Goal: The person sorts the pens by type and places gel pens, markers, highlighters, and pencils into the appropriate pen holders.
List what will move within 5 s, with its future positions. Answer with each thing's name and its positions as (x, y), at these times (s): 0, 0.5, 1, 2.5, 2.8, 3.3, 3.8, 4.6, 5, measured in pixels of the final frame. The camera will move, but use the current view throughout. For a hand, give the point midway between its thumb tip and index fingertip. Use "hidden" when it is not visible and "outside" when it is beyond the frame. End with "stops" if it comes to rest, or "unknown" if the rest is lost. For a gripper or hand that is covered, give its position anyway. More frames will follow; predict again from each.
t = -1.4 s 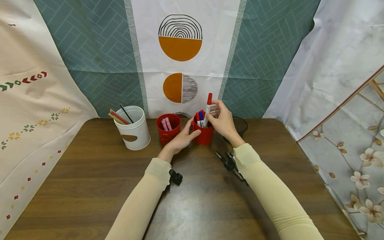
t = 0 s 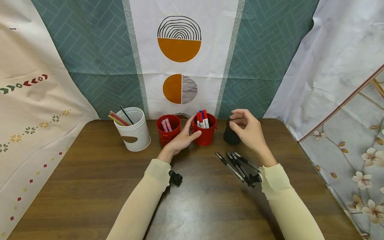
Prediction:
left hand: (197, 123) (196, 119) (198, 115) (214, 121) (220, 124) (228, 130) (229, 129) stops
right hand: (230, 118) (246, 126) (251, 129) (250, 140) (250, 142) (251, 144) (250, 146) (245, 155) (237, 162)

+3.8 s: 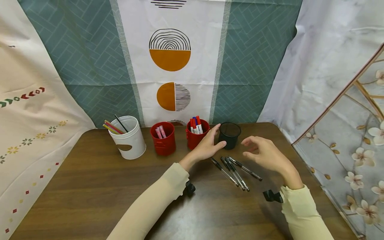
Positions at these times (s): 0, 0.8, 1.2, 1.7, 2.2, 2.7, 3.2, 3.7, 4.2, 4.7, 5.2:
black gel pen with clear barrel: (224, 172) (224, 172) (224, 172) (224, 172) (222, 170) (222, 171) (230, 170) (245, 152) (244, 134) (247, 119) (245, 115)
right hand: (241, 149) (237, 158) (230, 166) (224, 170) (221, 171) (221, 172) (230, 170) (243, 153) (242, 135) (247, 121) (244, 116)

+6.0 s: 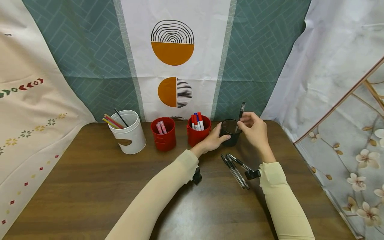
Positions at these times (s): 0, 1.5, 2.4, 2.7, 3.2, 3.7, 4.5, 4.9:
black gel pen with clear barrel: (239, 118) (232, 125) stops
right hand: (238, 119) (241, 122) (236, 142) (232, 150) (229, 161) (228, 165) (228, 168) (230, 165)

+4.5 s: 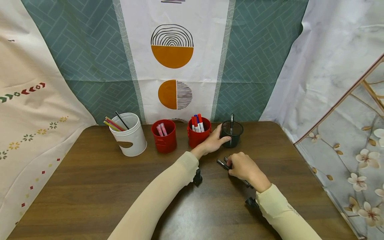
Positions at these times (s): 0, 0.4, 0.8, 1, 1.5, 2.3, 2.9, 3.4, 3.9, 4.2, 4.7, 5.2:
black gel pen with clear barrel: (229, 169) (233, 168) (246, 158) (250, 153) (254, 138) (255, 117) (245, 117) (241, 119) (239, 121) (235, 125) stops
right hand: (228, 169) (230, 166) (242, 155) (247, 151) (252, 136) (254, 116) (245, 117) (241, 118) (238, 119) (237, 120) (241, 121) (244, 127)

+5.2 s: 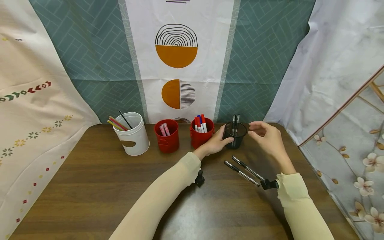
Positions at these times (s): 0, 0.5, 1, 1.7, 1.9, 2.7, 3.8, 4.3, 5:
black gel pen with clear barrel: (242, 173) (242, 173) (242, 173) (242, 173) (242, 173) (240, 171) (258, 149) (257, 134) (256, 119)
right hand: (248, 128) (243, 136) (237, 149) (234, 165) (234, 167) (236, 169) (255, 146) (256, 131) (256, 117)

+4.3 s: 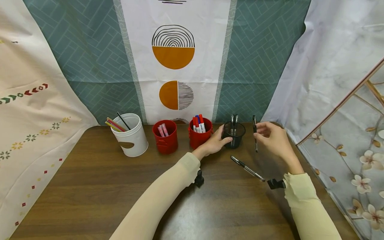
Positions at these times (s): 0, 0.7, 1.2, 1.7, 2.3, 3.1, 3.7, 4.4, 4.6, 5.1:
black gel pen with clear barrel: (255, 133) (254, 119) (247, 115) (241, 119) (239, 121) (229, 128) stops
right hand: (254, 131) (253, 117) (247, 113) (241, 116) (239, 120) (243, 121) (248, 128) (243, 140) (241, 147) (238, 159)

